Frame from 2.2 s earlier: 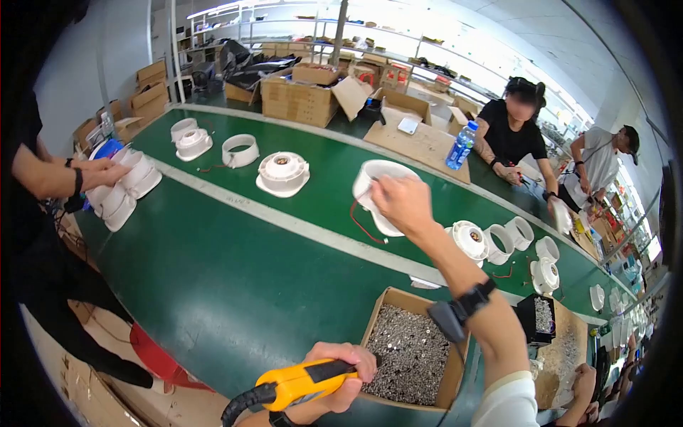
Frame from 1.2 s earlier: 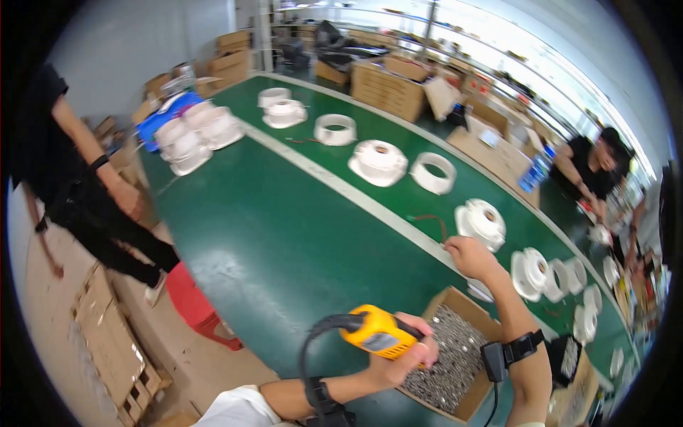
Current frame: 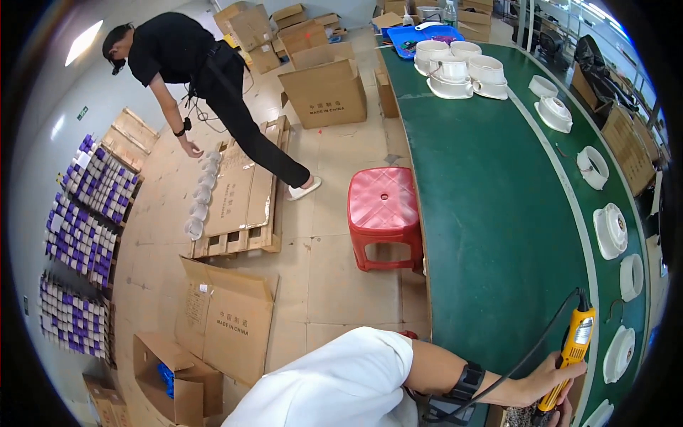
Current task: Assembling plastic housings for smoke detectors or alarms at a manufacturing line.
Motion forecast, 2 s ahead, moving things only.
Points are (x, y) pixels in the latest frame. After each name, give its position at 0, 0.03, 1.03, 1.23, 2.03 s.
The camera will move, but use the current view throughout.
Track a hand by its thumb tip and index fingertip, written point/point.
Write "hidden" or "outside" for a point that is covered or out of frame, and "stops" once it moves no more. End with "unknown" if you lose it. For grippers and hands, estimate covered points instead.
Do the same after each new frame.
yellow electric screwdriver: (570, 352) (570, 353) (574, 335) (574, 332) (577, 316)
left hand: (584, 361)/(577, 372) (584, 359)/(576, 371) (586, 342)/(577, 355) (587, 337)/(577, 350) (590, 322)/(582, 337)
right hand: (560, 410)/(566, 397) (560, 409)/(566, 396) (570, 394)/(570, 384) (571, 391)/(571, 381) (578, 375)/(577, 366)

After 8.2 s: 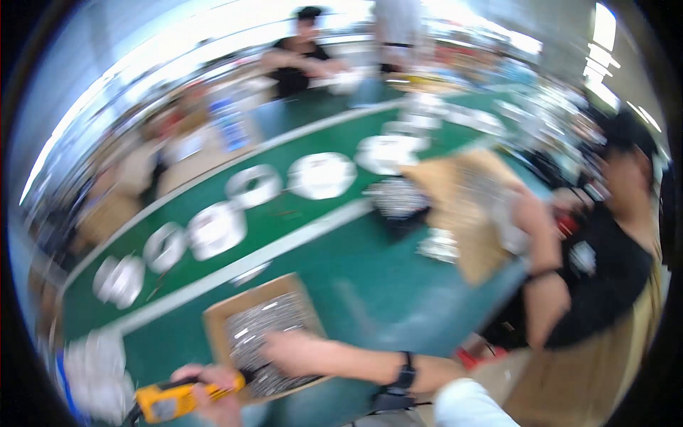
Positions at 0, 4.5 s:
left hand: (195, 379)/(196, 365) (235, 408)/(230, 411)
right hand: (289, 362)/(281, 355) (267, 298)/(266, 298)

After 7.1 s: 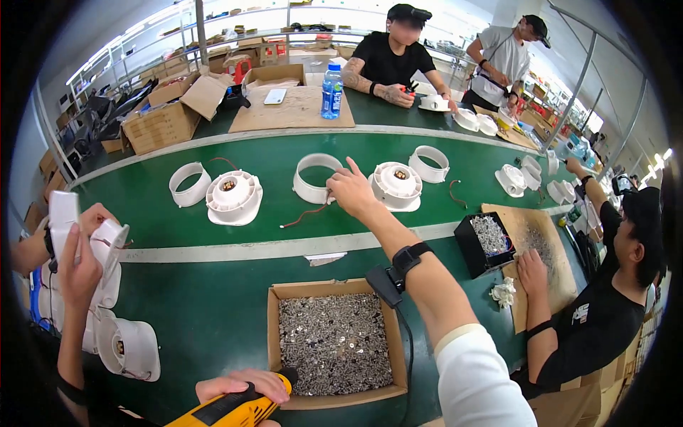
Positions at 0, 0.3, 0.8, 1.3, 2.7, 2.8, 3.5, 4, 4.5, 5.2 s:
yellow electric screwdriver: (229, 409) outside (183, 392) (208, 370) (240, 374) (238, 379) (265, 398) (280, 399) (241, 418) hidden
white plastic ring with red wire: (318, 177) (354, 169) (326, 318) (320, 338) (319, 336) (315, 338) (317, 337) (318, 337) (318, 337) (370, 249)
left hand: outside/(237, 382) outside/(221, 410) outside/(197, 348) outside/(219, 342) (256, 392)/(259, 357) (265, 420)/(249, 348) outside/(280, 372) outside/(293, 375) outside/(266, 384) unknown
right hand: (334, 190)/(333, 186) (336, 204)/(345, 197) (334, 366)/(333, 357) (333, 378)/(334, 372) (323, 379)/(328, 372) (322, 380)/(328, 372) (323, 380)/(325, 373) (325, 379)/(327, 373) (323, 378)/(326, 373) (367, 258)/(374, 258)

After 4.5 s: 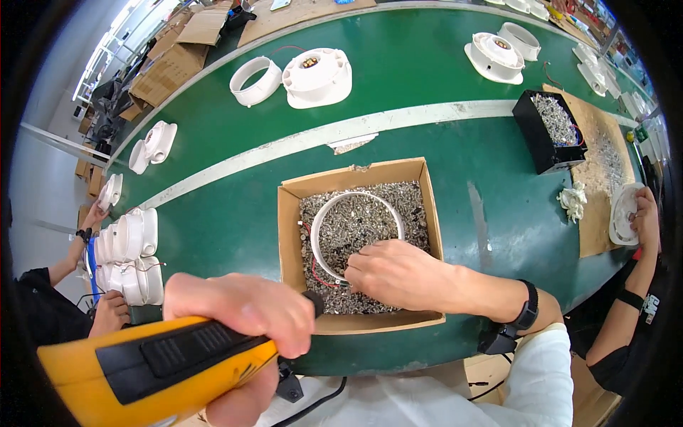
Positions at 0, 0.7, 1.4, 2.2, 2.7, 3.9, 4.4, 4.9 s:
yellow electric screwdriver: (171, 365) (90, 386) (96, 351) (85, 375) (142, 365) (137, 323) (137, 325) (150, 346)
white plastic ring with red wire: (357, 236) (407, 121) (438, 28) stops
white plastic ring with red wire: (255, 81) (255, 81) (255, 81) (291, 175) (338, 241) (358, 234) stops
left hand: outside/(223, 317) outside/(109, 352) (145, 370)/(102, 322) (102, 421)/(78, 351) (108, 415)/(98, 345) (174, 396)/(205, 267) (175, 386)/(215, 272) (180, 416)/(207, 290)
right hand: (363, 285)/(366, 279) (400, 132)/(409, 131) (296, 91)/(293, 80) (269, 224)/(264, 203) (381, 277)/(362, 246) (349, 288)/(358, 278) stops

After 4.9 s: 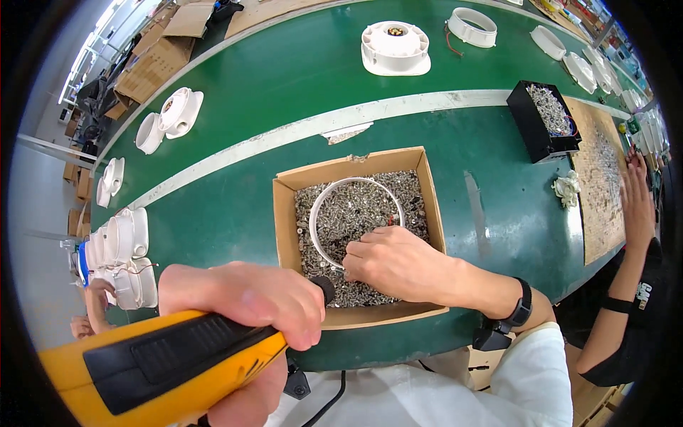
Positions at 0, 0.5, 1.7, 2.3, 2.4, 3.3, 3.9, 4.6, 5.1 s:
yellow electric screwdriver: (176, 363) (174, 358) (106, 399) (98, 372) (105, 359) (222, 242) (272, 282) (269, 281) (216, 318)
white plastic ring with red wire: (356, 223) (354, 224) (329, 43) (330, 36) stops
left hand: outside/(233, 290) outside/(265, 282) outside/(125, 351) (117, 410)/(128, 329) (126, 395)/(141, 307) (256, 234)/(250, 201) (195, 303)/(205, 281) (194, 309)/(200, 283) (168, 345)/(168, 306)
right hand: (359, 275)/(362, 269) (355, 278)/(363, 268) (288, 60)/(287, 38) (334, 205)/(316, 158) (331, 208)/(311, 160) (318, 203)/(303, 162) (317, 201)/(306, 166) (317, 202)/(308, 169) (327, 196)/(306, 161)

